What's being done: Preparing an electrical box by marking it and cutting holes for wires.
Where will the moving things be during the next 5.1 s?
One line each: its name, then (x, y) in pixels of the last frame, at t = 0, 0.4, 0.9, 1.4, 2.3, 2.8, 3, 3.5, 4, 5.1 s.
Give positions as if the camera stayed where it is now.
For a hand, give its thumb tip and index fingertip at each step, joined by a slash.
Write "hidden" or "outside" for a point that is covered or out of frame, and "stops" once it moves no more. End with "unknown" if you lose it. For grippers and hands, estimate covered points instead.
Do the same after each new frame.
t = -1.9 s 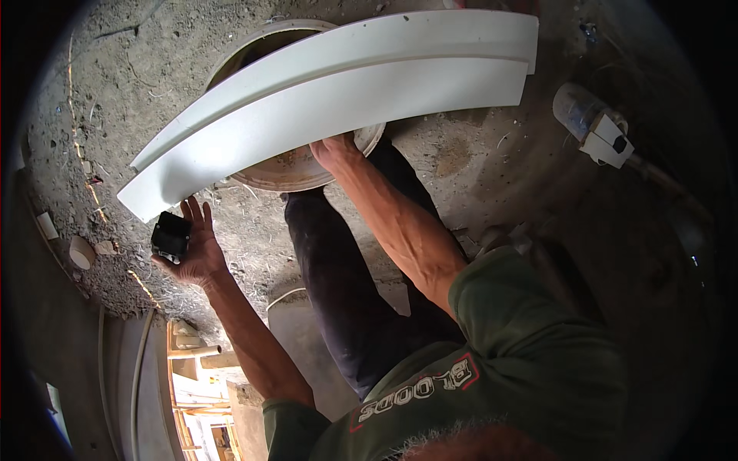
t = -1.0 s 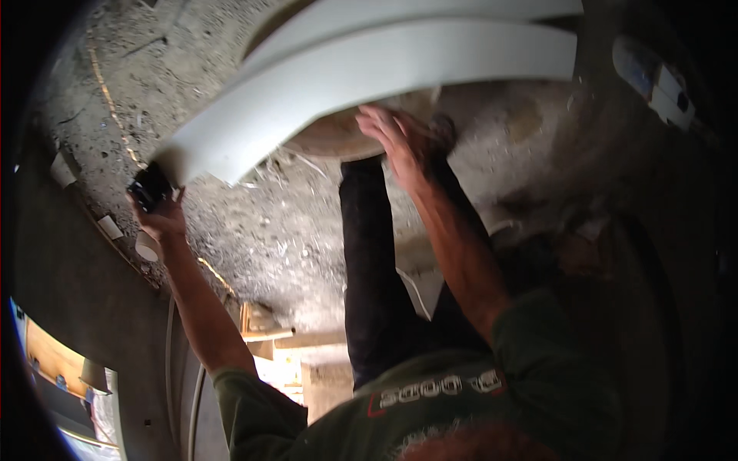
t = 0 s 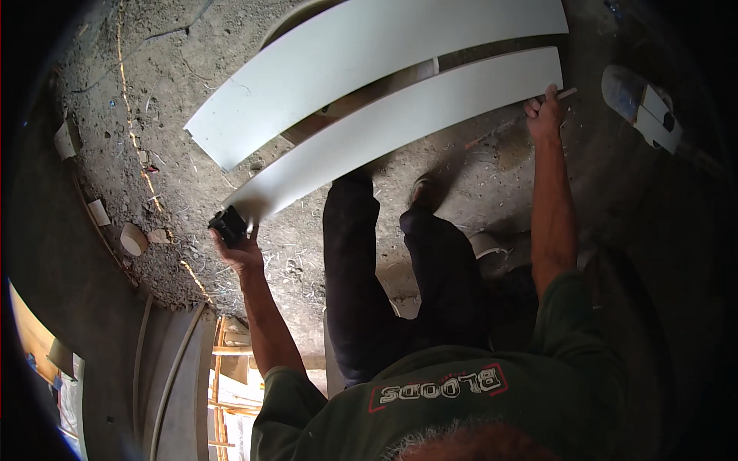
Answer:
black plastic electrical box: (228, 226) (194, 204) (193, 196) (184, 196) (425, 86) (403, 86) (407, 92) (426, 79) (411, 70) (421, 109)
narrow white panel: (386, 124) (374, 88) (389, 96) (459, 112) stops
wide white panel: (352, 48) (352, 48) (351, 6) (369, 33) (380, 152) stops
hacksaw blade: (533, 109) (538, 117) hidden hidden (514, 150) (516, 149) (511, 152) (490, 139) (464, 146) (476, 186)
left hand: (207, 229)/(218, 209) (178, 211)/(187, 191) (179, 207)/(183, 184) (182, 205)/(165, 190) (435, 115)/(394, 54) (360, 98)/(426, 68) (373, 108)/(432, 68) (403, 94)/(428, 57) (407, 83)/(411, 49) (387, 115)/(430, 76)
right hand: (552, 78)/(540, 77) (568, 66)/(551, 67) outside outside (507, 153)/(509, 146) (517, 138)/(511, 124) (515, 143)/(510, 126) (489, 149)/(494, 129) (464, 120)/(464, 116) (467, 168)/(461, 150)

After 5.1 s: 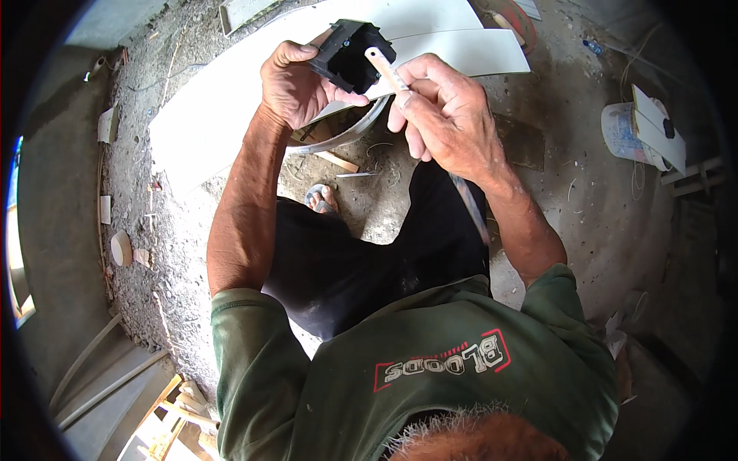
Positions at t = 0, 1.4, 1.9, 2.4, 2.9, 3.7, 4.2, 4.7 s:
black plastic electrical box: (352, 56) (361, 78) (363, 83) (376, 96) (386, 99) (375, 73) (376, 78) (373, 81)
hacksaw blade: (429, 133) (391, 55) (402, 66) (422, 82) (542, 89) (512, 183) (407, 109) hidden
left hand: (306, 44)/(360, 30) (329, 42)/(363, 63) (361, 46)/(370, 62) (354, 50)/(376, 71) (384, 61)/(404, 93) (333, 40)/(379, 39) (348, 46)/(381, 42) (355, 49)/(378, 50)
right hand: (401, 93)/(391, 75) (397, 66)/(404, 62) (408, 67)/(411, 74) (425, 84)/(433, 87) (447, 91)/(445, 89) (418, 104)/(427, 114) (421, 117)/(430, 122) (420, 109)/(417, 104)

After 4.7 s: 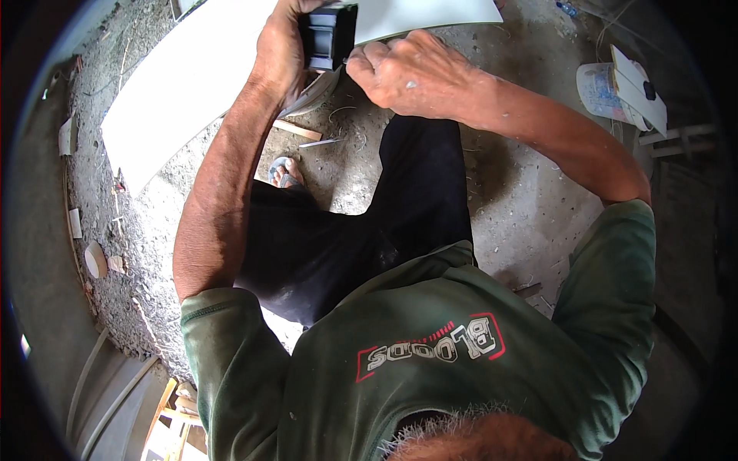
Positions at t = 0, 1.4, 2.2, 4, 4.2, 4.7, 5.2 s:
black plastic electrical box: (329, 36) (340, 33) (352, 40) (322, 27) (323, 30) (316, 30) (340, 38)
hacksaw blade: hidden (374, 47) (534, 61) (506, 135) (501, 132) (495, 117) (360, 64)
left hand: (305, 3)/(332, 3) outside (321, 3)/(354, 8) outside outside outside (312, 6)/(341, 9)
right hand: (383, 61)/(380, 56) (389, 47)/(410, 55) (408, 68)/(416, 64) (379, 55)/(383, 66) (377, 58)/(386, 67) (363, 57)/(382, 61) (396, 70)/(380, 63)

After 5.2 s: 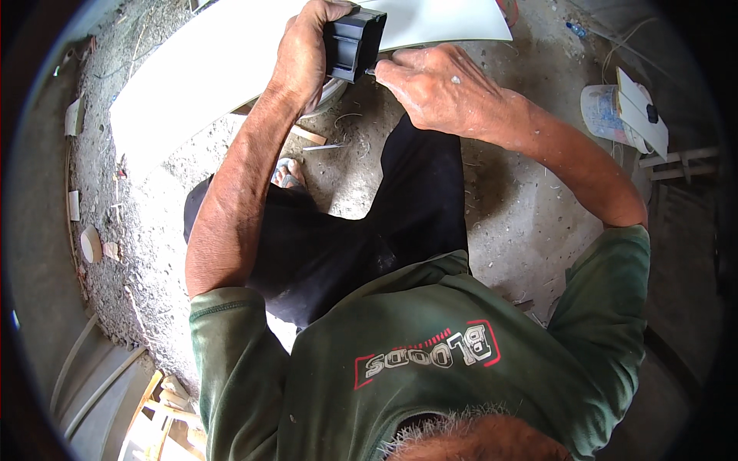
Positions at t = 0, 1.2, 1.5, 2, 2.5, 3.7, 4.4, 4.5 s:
black plastic electrical box: (354, 44) (347, 44) (347, 37) (348, 38) (353, 32) (350, 33) (322, 37) (321, 38)
hacksaw blade: (371, 71) (374, 65) (374, 63) (514, 67) (391, 51) (501, 46) (503, 53) (501, 53)
left hand: (330, 10)/(357, 16) (315, 8)/(345, 15) (312, 9)/(341, 7) (301, 8)/(327, 1) (327, 5)/(355, 1) (312, 7)/(332, 19) outside/(333, 14) (298, 1)/(333, 12)
right hand: (406, 80)/(391, 72) (396, 73)/(392, 69) (390, 70)/(412, 75) (400, 66)/(388, 64) (392, 54)/(402, 55) (382, 54)/(386, 54) (375, 61)/(386, 61) (376, 60)/(387, 59)

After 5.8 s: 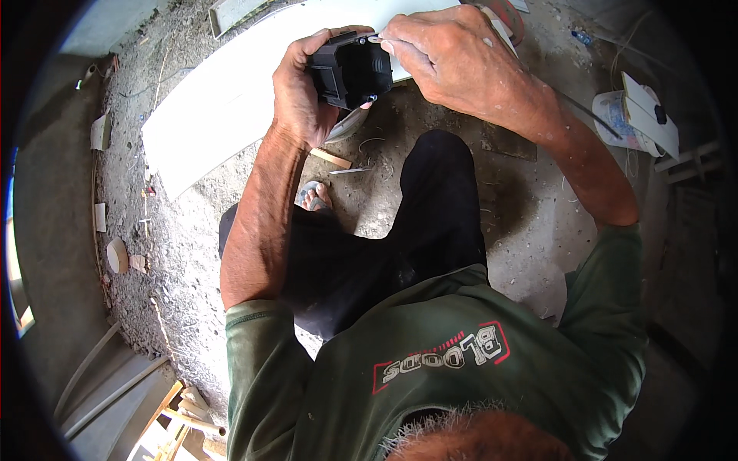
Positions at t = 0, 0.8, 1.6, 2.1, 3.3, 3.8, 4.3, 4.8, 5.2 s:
black plastic electrical box: (352, 70) (361, 72) (374, 73) (377, 78) (386, 84) (389, 81) (361, 67) (383, 68) (395, 97)
hacksaw blade: (553, 92) (561, 101) (402, 54) (539, 78) (529, 51) (549, 77) (491, 151) (499, 87) (527, 107)
left hand: (315, 32)/(364, 31) (333, 40)/(368, 39) (352, 48)/(370, 38) (354, 50)/(376, 35) (350, 47)/(382, 50) (354, 47)/(379, 51) (329, 35)/(368, 43) (394, 79)/(381, 38) (396, 77)/(396, 85)
right hand: (397, 58)/(412, 54) (408, 67)/(418, 64) (416, 53)/(417, 62) (423, 63)/(426, 61) (419, 67)/(416, 56) (424, 58)/(430, 59) (407, 90)/(410, 73) (425, 98)/(435, 100) (436, 123)/(449, 123)

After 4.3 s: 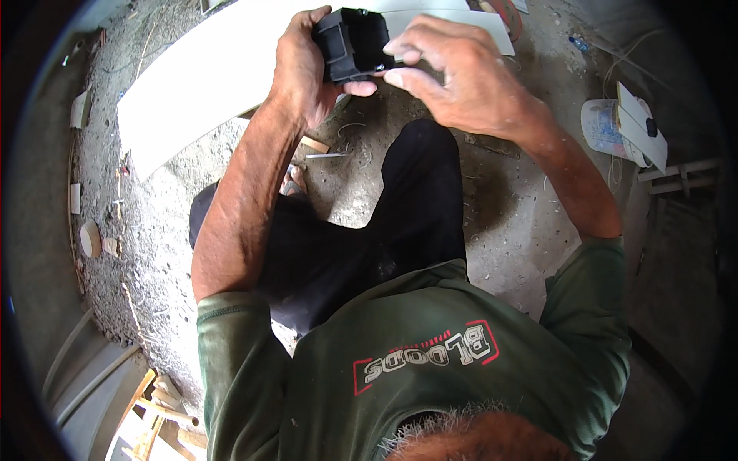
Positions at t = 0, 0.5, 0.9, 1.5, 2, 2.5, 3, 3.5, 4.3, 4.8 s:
black plastic electrical box: (352, 45) (377, 46) (385, 78) (387, 79) (407, 77) (415, 77) (412, 76) (413, 76) (425, 82) (463, 73)
hacksaw blade: (484, 143) (497, 79) (525, 102) (522, 103) (454, 102) (462, 106) (457, 109) (456, 109) (533, 113) (553, 121)
left hand: (322, 8)/(363, 21) (388, 57)/(378, 16) (389, 56)/(386, 67) (391, 53)/(386, 67) (405, 46)/(398, 70) (421, 58)/(404, 64) (417, 57)/(398, 61) (421, 69)/(403, 61) (427, 108)/(421, 46) (466, 95)/(464, 37)
right hand: (399, 72)/(405, 54) (418, 82)/(428, 85) (427, 109)/(442, 110) (420, 107)/(435, 110) (435, 106)/(447, 102) (443, 106)/(450, 107) (437, 107)/(447, 105) (442, 108)/(451, 109) (452, 112)/(463, 113) (485, 111)/(490, 107)

